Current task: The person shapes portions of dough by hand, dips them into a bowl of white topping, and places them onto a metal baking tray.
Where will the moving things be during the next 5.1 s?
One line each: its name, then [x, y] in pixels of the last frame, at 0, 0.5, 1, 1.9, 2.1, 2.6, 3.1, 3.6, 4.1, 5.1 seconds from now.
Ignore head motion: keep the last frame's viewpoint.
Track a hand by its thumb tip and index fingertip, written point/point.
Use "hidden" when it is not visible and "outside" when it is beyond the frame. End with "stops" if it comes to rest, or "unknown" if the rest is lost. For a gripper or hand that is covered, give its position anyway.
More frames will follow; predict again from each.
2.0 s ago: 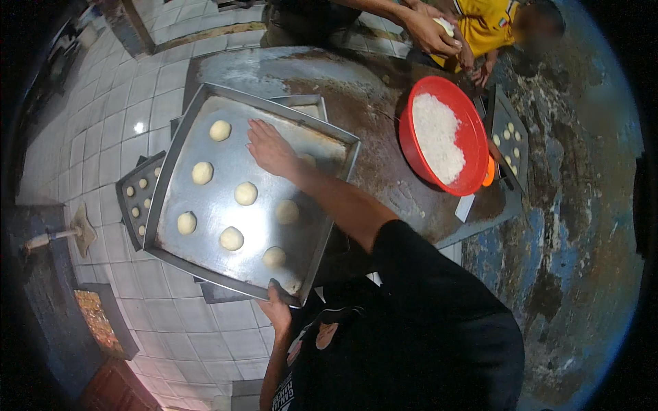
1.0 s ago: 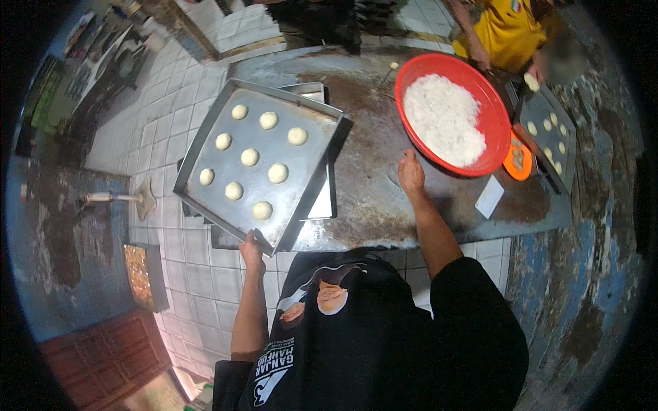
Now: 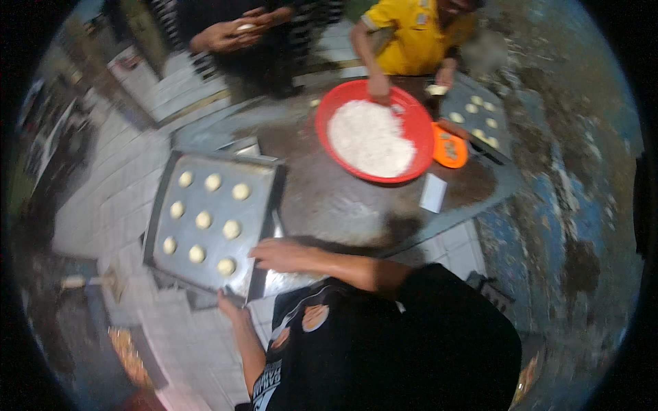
metal baking tray with nine dough balls: [211, 223] [161, 316] [130, 331] [157, 258] stops
left hand: [219, 288]/[225, 283] [192, 379]/[192, 374] [174, 377]/[176, 375] [167, 292]/[169, 294] [174, 300]/[178, 300] [208, 335]/[212, 334] [242, 338]/[244, 336] [260, 321]/[260, 318] [274, 318]/[275, 316] [301, 329]/[301, 332]
right hand: [260, 264]/[253, 254] [257, 297]/[250, 289] [173, 304]/[165, 294] [181, 299]/[179, 290] [179, 299]/[178, 289] [180, 325]/[176, 314] [375, 353]/[375, 356] [362, 355]/[363, 355] [417, 262]/[421, 260] [449, 164]/[456, 156]

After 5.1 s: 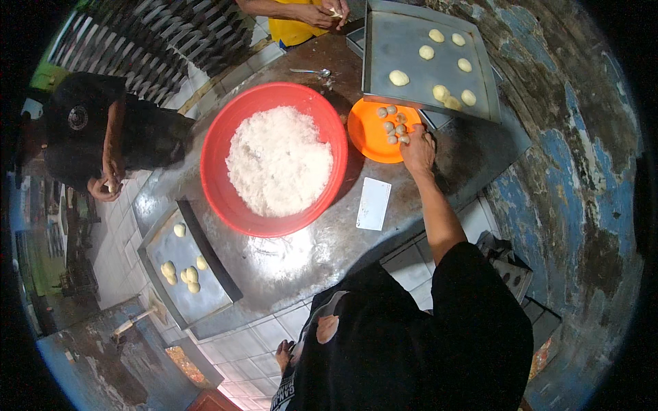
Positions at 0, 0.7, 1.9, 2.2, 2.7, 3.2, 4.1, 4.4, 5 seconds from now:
pale dough ball: [202, 263] [202, 263] [202, 263] [202, 263] [202, 263] [217, 273] [256, 275] [275, 276] [257, 226]
left hand: [282, 339]/[286, 338] [282, 330]/[284, 326] [285, 333]/[286, 331] [296, 322]/[293, 315] [259, 330]/[255, 324] [222, 321]/[220, 315] [316, 296]/[311, 283] [288, 287]/[280, 263] [272, 229]/[253, 210]
right hand: [404, 143]/[413, 129] [368, 177]/[377, 144] [396, 238]/[408, 214] [404, 223]/[414, 196] [280, 286]/[278, 280] [218, 273]/[213, 265] [302, 309]/[296, 302] [324, 168]/[322, 161] [308, 173]/[308, 169]

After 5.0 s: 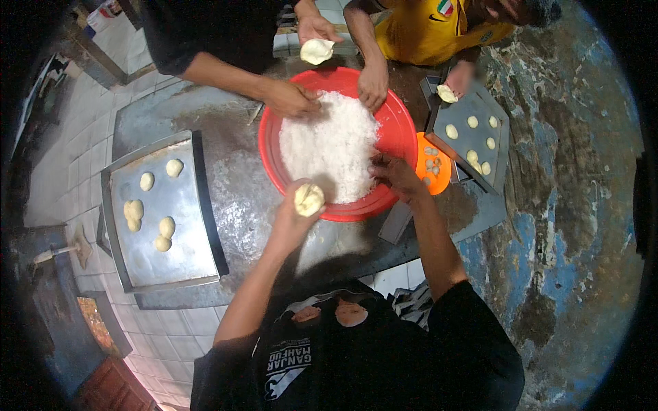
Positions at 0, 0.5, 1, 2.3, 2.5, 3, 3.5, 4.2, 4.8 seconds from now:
pale dough ball: [308, 199] [329, 212] [297, 201] [349, 314] [341, 326] [262, 332] [203, 316] [207, 309] [139, 259]
left hand: [323, 209]/[309, 182] [332, 213]/[322, 191] [314, 208]/[298, 188] [367, 309]/[363, 292] [351, 317]/[334, 287] [245, 322]/[268, 301] [193, 300]/[217, 280] [190, 307]/[209, 286] [143, 324]/[141, 319]
right hand: [367, 170]/[366, 166] [340, 228]/[325, 210] [368, 151]/[368, 137] [358, 305]/[354, 292] [354, 313]/[351, 291] [244, 328]/[253, 325] [194, 326]/[193, 322] [202, 294]/[197, 290] [144, 267]/[141, 250]

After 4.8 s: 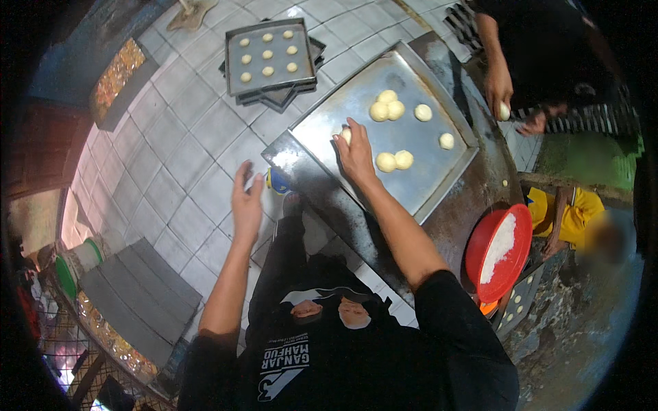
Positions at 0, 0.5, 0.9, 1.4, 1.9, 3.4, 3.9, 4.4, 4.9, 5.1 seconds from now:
pale dough ball: [386, 161] [382, 176] [378, 191] [422, 313] [424, 303] [477, 267] [487, 264] [478, 265] [473, 271] [469, 268]
left hand: [259, 177]/[249, 164] [241, 182]/[237, 171] [344, 210]/[341, 191] [431, 302]/[424, 304] [416, 306]/[422, 296] [475, 275]/[480, 262] [485, 272]/[491, 259] [476, 273]/[482, 259] [471, 278]/[478, 265] [467, 276]/[473, 262]
right hand: [334, 143]/[347, 129] [352, 136]/[348, 122] [377, 199]/[382, 188] [415, 314]/[418, 304] [434, 307]/[437, 302] [486, 275]/[492, 269] [485, 276]/[490, 267] [472, 261]/[481, 257] stops

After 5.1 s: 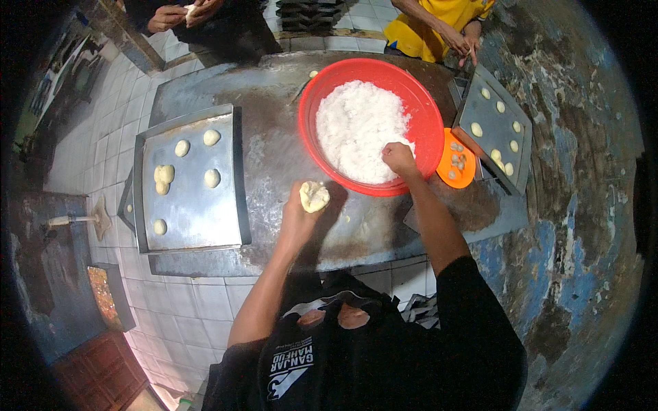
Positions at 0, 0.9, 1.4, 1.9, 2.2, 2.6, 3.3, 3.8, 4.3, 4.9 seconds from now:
pale dough ball: [314, 196] [372, 230] [359, 269] [275, 276] [209, 239] [200, 233] [186, 223] stops
pale dough ball: [167, 174] [167, 174] [167, 174] [167, 174] [167, 174] [167, 174] [191, 192] [271, 280] [312, 285] [290, 180]
left hand: [326, 203]/[314, 186] [388, 235]/[378, 214] [378, 277]/[367, 245] [260, 269]/[271, 247] [186, 253]/[187, 241] [163, 278]/[159, 270] [180, 251]/[178, 242] [259, 250]/[274, 258] [318, 272]/[318, 258] [309, 192]/[297, 174]
right hand: [384, 156]/[385, 152] [387, 235]/[390, 216] [370, 267]/[367, 245] [272, 267]/[265, 264] [195, 234]/[203, 228] [197, 231]/[186, 217] [206, 185]/[211, 182] [276, 272]/[276, 259] [315, 275]/[312, 264] [371, 157]/[372, 152]

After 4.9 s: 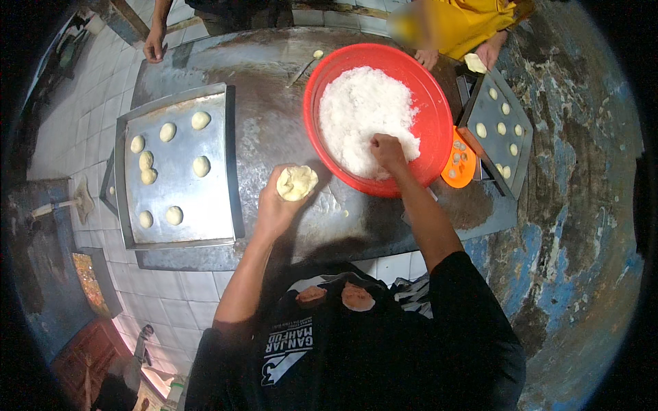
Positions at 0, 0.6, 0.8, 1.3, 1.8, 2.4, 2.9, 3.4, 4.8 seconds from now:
pale dough ball: [296, 183] [332, 202] [305, 210] [287, 184] [299, 226] [310, 214] [332, 265] [325, 289] [162, 180]
left hand: [313, 191]/[300, 170] [337, 193]/[321, 178] [319, 207]/[301, 193] [309, 182]/[289, 168] [314, 220]/[292, 206] [326, 201]/[303, 186] [346, 232]/[317, 220] [325, 264]/[304, 245] [157, 271]/[151, 259]
right hand: [371, 147]/[373, 141] [338, 202]/[326, 177] [346, 142]/[345, 122] [332, 146]/[331, 128] [349, 125]/[347, 109] [335, 183]/[328, 167] [345, 248]/[330, 238] [323, 261]/[317, 252] [172, 175]/[171, 156]

